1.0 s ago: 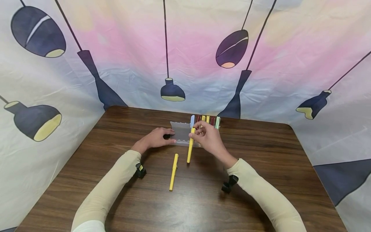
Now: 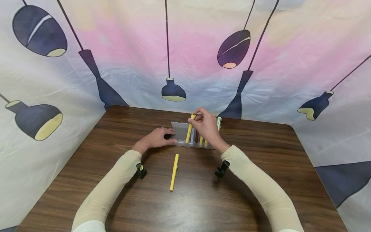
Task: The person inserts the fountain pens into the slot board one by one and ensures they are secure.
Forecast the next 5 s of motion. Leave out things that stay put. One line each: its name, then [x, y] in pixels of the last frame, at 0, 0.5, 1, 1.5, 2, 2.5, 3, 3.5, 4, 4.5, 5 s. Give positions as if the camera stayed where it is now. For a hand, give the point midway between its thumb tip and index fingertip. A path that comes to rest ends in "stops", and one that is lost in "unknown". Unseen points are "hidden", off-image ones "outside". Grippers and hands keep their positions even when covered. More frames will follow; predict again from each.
right hand: [186, 117] [185, 117] [184, 119] [183, 120] [184, 119] [184, 118] [185, 119] [186, 126] [181, 141] [176, 152] [171, 157]

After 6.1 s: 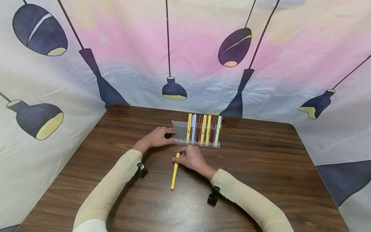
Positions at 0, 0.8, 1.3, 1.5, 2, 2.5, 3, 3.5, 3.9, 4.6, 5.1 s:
yellow fountain pen: [175, 171] [178, 171] [183, 169] [185, 166] [190, 159] [191, 150] [193, 140] [189, 132] [188, 128] [185, 127] [184, 129]
right hand: [169, 157] [171, 157] [175, 154] [178, 151] [183, 143] [185, 135] [187, 128] [186, 120] [183, 116] [181, 117] [180, 119]

